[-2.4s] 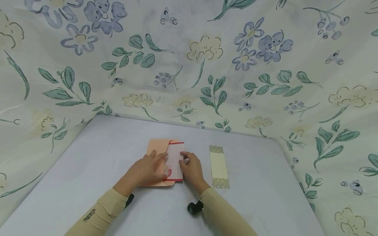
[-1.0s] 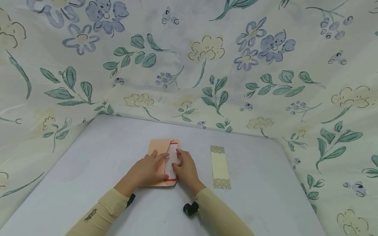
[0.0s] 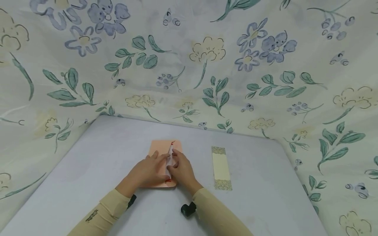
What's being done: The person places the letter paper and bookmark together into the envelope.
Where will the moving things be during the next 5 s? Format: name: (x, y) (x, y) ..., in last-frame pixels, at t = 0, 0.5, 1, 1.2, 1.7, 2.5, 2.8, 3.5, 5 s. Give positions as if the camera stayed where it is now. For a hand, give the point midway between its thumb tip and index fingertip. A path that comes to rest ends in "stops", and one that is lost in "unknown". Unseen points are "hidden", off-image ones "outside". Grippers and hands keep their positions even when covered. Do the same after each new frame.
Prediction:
right hand: (162, 157) (162, 158) (161, 158) (163, 157) (166, 157) (173, 156) (175, 157) (178, 156) (187, 156)

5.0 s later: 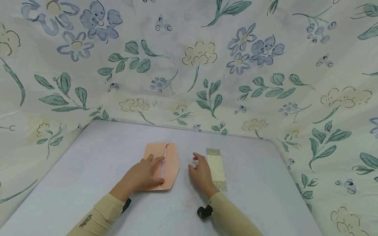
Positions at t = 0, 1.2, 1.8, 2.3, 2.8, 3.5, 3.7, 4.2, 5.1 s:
right hand: (182, 159) (188, 159) (192, 160) (194, 160) (197, 160) (202, 160) stops

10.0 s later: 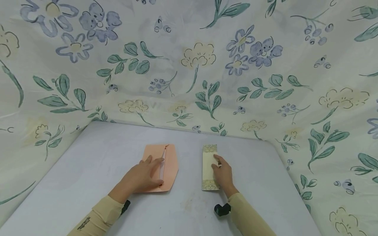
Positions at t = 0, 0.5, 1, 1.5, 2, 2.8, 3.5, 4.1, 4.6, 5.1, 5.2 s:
cream bookmark with patterned ends: (210, 167) (209, 167) (207, 167) (205, 167) (203, 166) (201, 166) (199, 166) (196, 167) (193, 167) stops
right hand: (204, 159) (201, 159) (200, 159) (198, 159) (196, 158) (194, 158) (191, 158) (189, 158) (186, 158) stops

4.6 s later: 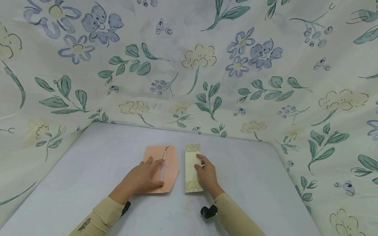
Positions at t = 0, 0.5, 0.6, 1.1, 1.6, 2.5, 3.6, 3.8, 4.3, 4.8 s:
cream bookmark with patterned ends: (193, 168) (191, 168) (191, 168) (188, 168) (185, 168) (181, 167) (177, 168) (176, 168) (175, 168) (172, 168)
right hand: (187, 159) (185, 158) (184, 158) (182, 159) (178, 158) (174, 157) (171, 158) (170, 159) (169, 159) (167, 160)

